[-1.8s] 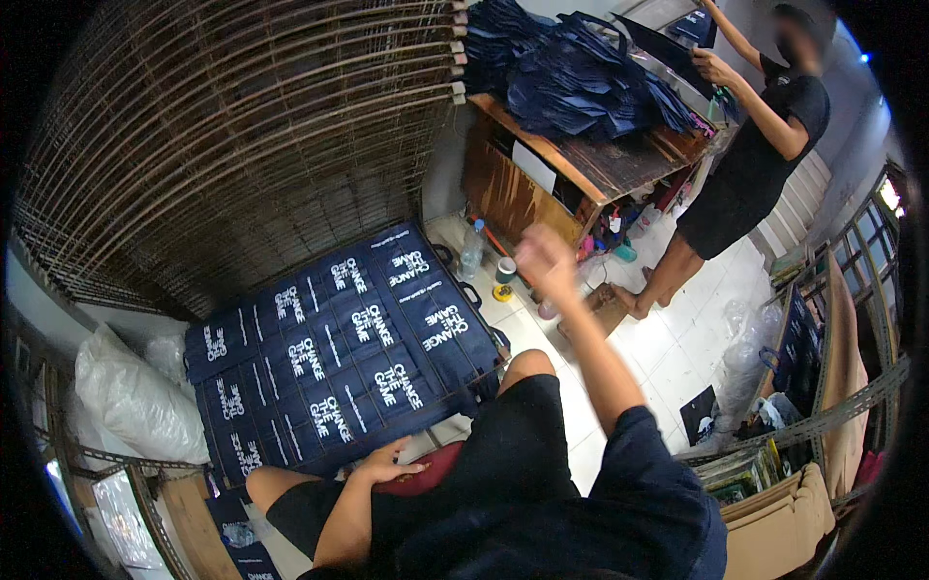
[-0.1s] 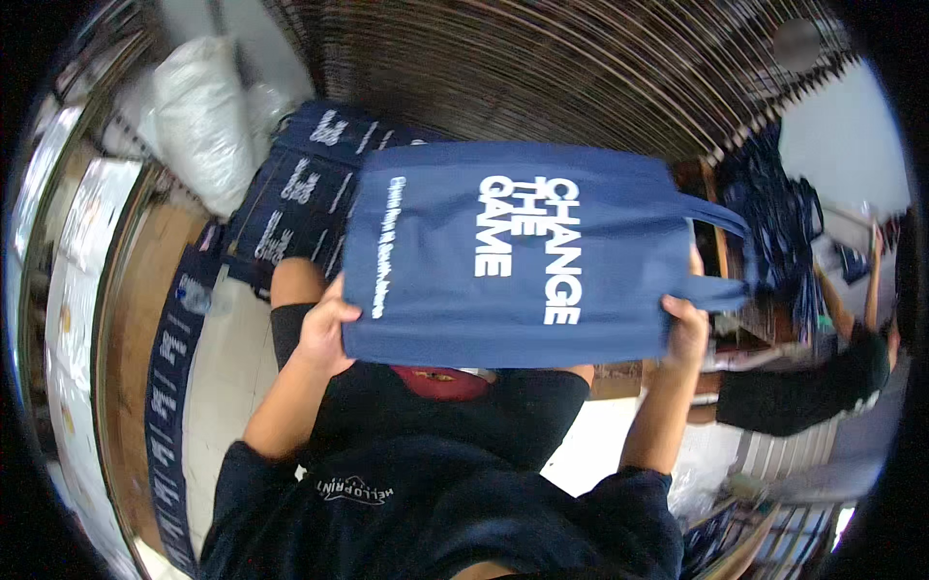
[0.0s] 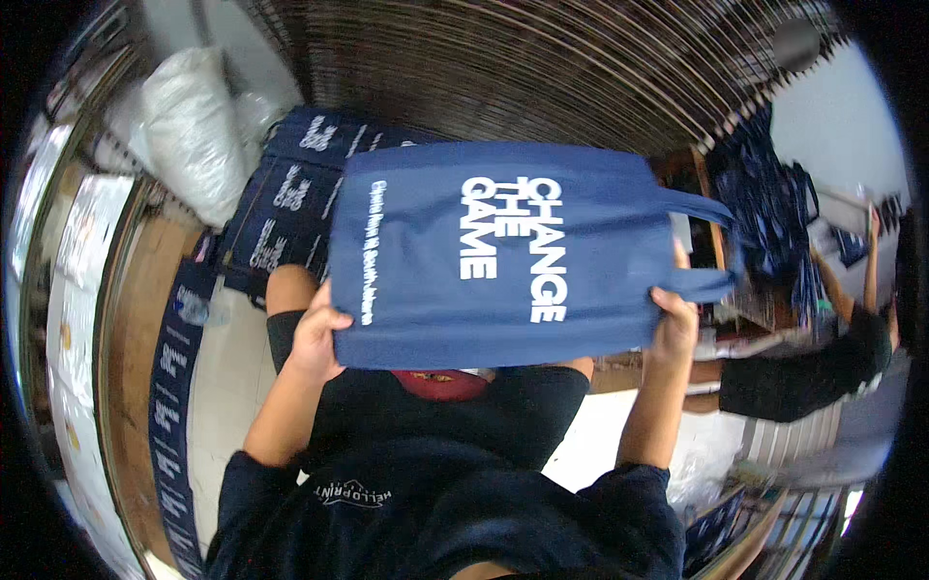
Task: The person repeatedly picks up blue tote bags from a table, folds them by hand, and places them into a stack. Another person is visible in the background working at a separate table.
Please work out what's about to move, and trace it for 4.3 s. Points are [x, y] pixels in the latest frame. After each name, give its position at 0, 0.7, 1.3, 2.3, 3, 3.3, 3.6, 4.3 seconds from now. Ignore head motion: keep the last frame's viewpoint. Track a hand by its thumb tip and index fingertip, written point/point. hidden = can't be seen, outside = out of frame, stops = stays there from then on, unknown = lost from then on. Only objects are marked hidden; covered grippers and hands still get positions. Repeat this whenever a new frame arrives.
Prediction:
navy printed tote bag: [496, 254] [389, 267] [411, 254] [404, 153] [407, 151] stops
left hand: [342, 322]/[367, 263] [283, 275]/[301, 231] [333, 215]/[335, 204] [355, 168]/[353, 161] [356, 171]/[351, 165] [357, 165]/[349, 155] [360, 141]/[355, 127] [451, 405]/[487, 359]
right hand: [660, 296]/[665, 231] [537, 271]/[532, 269] [539, 266]/[545, 252] [497, 165]/[499, 158] [501, 171]/[503, 165] [502, 181]/[513, 171] [479, 248]/[489, 231] [493, 356]/[497, 344]

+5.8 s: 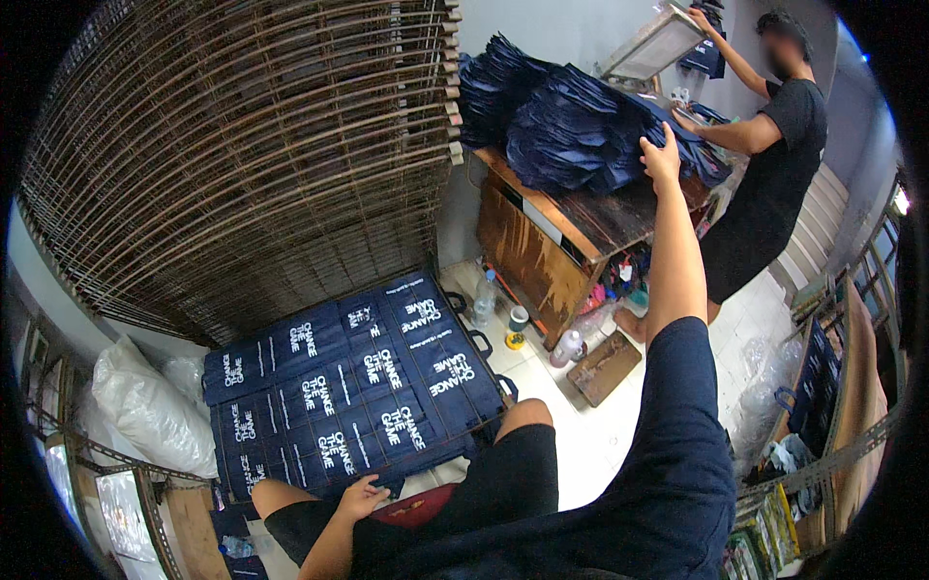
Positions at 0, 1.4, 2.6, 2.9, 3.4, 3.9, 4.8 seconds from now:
navy printed tote bag: [639, 116] [381, 326] [353, 323] stops
left hand: [388, 494]/[375, 480] [297, 385]/[363, 368] [325, 357]/[320, 350] [328, 361]/[323, 357] [326, 364]/[316, 359] [291, 384]/[280, 374] [417, 506]/[410, 480]
right hand: [643, 138]/[663, 124] [509, 305]/[520, 230] [416, 312]/[418, 299] [419, 317]/[419, 305] [425, 314]/[442, 304] [479, 358]/[495, 345] [454, 427]/[463, 410]

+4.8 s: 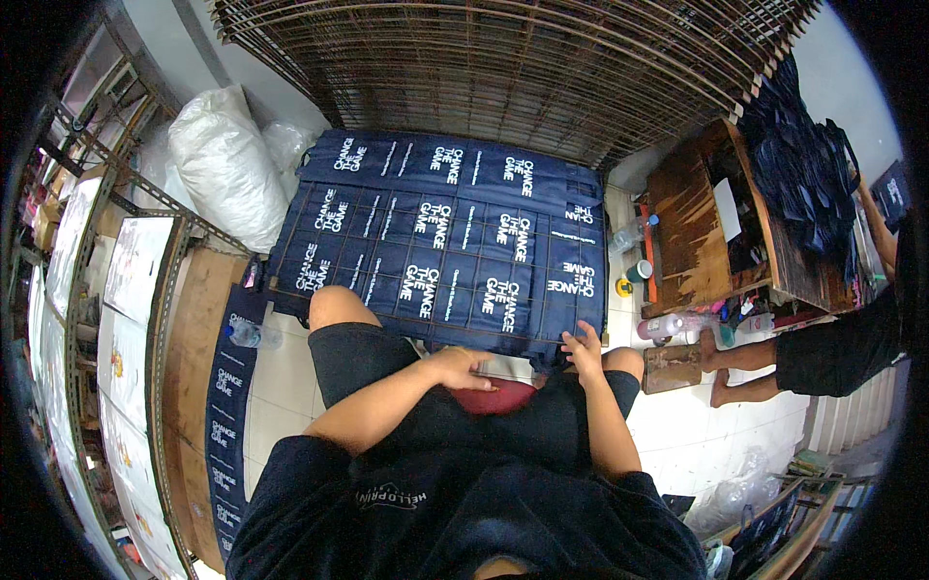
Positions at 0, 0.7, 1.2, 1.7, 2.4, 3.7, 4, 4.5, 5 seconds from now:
navy printed tote bag: hidden hidden hidden hidden [830, 192] [622, 260] [544, 246] [400, 243] [330, 191]
left hand: [487, 389]/[492, 358] [493, 388]/[495, 356] [492, 391]/[496, 358] [482, 386]/[483, 357] [461, 377]/[456, 355] [605, 179]/[620, 165] [455, 142]/[470, 129] [308, 203]/[315, 197] [262, 204]/[259, 207]
right hand: [565, 333]/[578, 323] [557, 340]/[572, 324] [554, 342]/[572, 325] [710, 289]/[720, 280] [875, 279]/[857, 257] [734, 177]/[733, 159] [620, 290]/[599, 301] [480, 277]/[478, 273] [375, 220]/[402, 198]

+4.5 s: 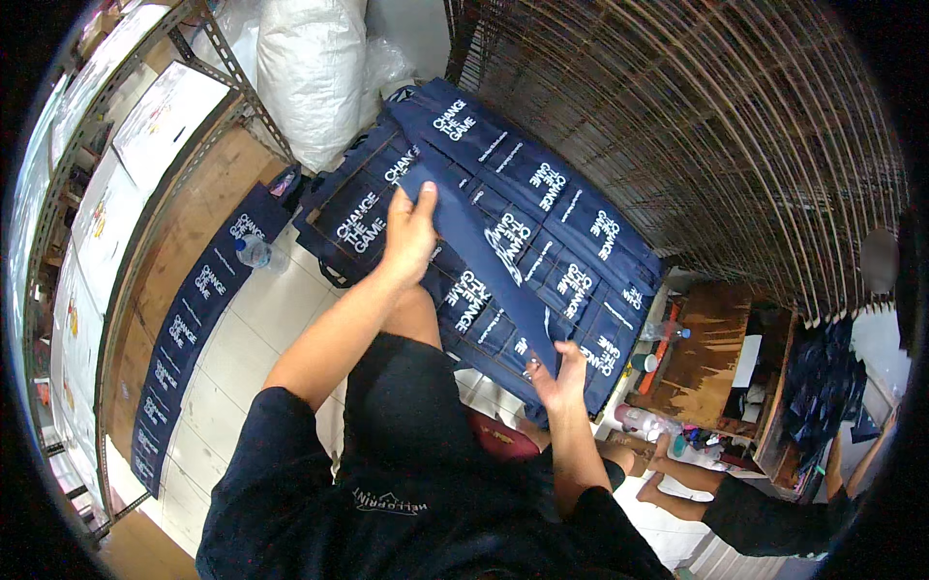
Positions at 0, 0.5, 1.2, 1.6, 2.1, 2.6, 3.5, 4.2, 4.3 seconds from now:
navy printed tote bag: [486, 261] [424, 152] [411, 178] [413, 177] [415, 176] [419, 170] stops
left hand: [430, 183]/[439, 178] [344, 129]/[339, 130] [355, 181]/[333, 170] [356, 181]/[333, 169] [356, 181]/[335, 169] [349, 194]/[330, 168] [435, 400]/[437, 381] [499, 401]/[505, 375] [496, 400]/[502, 375]
right hand: [558, 345]/[553, 336] [466, 217]/[499, 205] [444, 232]/[463, 218] [448, 229]/[465, 215] [489, 250]/[503, 247] [569, 307]/[583, 304] [589, 406]/[596, 401] [564, 404]/[573, 395] [562, 403]/[571, 394]

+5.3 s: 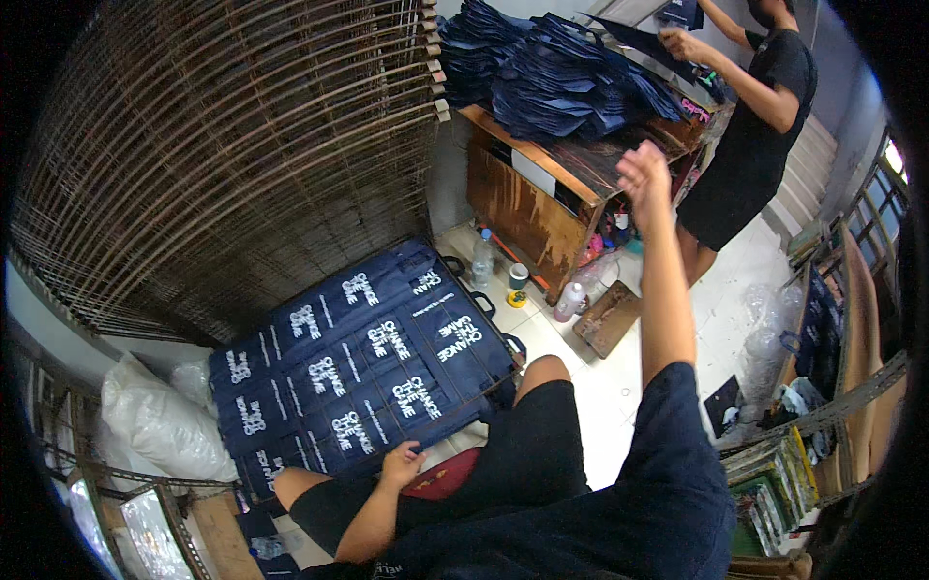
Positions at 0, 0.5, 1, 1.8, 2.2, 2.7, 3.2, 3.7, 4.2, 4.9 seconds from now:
navy printed tote bag: [642, 43] [642, 43] outside [396, 353] [408, 379] [391, 410] [316, 365] [332, 377] [328, 377] [322, 377]
left hand: [427, 456]/[418, 445] [420, 468]/[410, 458] [416, 446]/[406, 439] [262, 396]/[294, 386] [315, 434]/[344, 431] [317, 436]/[326, 444] [293, 420]/[290, 414] [313, 428]/[301, 425] stops
right hand: [646, 150]/[641, 148] [632, 51]/[611, 70] outside [557, 199]/[505, 205] [539, 356]/[483, 366] [448, 378]/[449, 365] [374, 345]/[387, 332] [393, 361]/[405, 353] [388, 364]/[400, 360] [398, 355]/[408, 356]

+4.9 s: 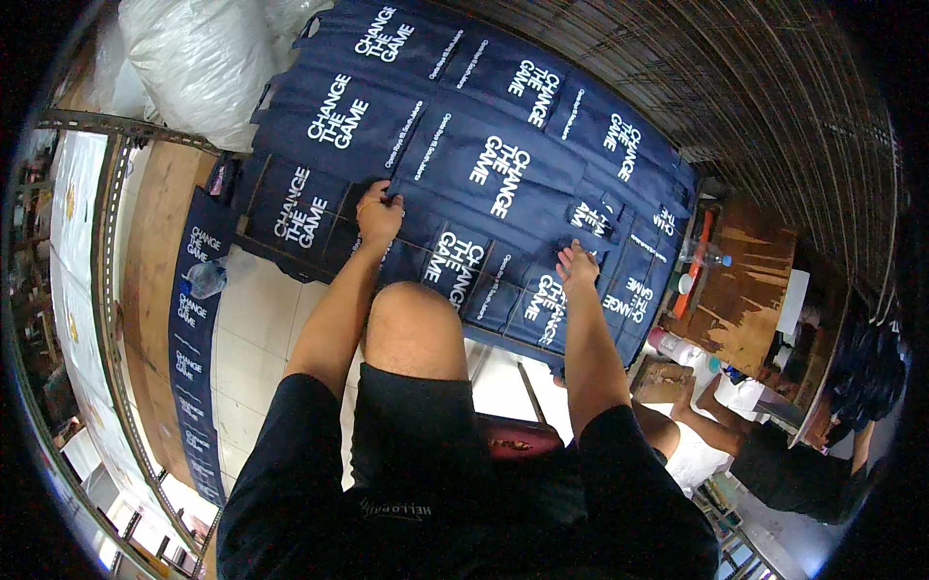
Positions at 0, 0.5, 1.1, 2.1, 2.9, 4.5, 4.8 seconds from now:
navy printed tote bag: hidden hidden hidden hidden [869, 446] [804, 390] [624, 350]
left hand: [399, 199]/[387, 184] [359, 243]/[343, 228] [541, 449]/[558, 425] [454, 398]/[457, 374] [476, 396]/[480, 374] unknown
right hand: [575, 240]/[576, 246] [595, 298]/[601, 299] [578, 356]/[585, 348] [798, 440]/[800, 434] unknown

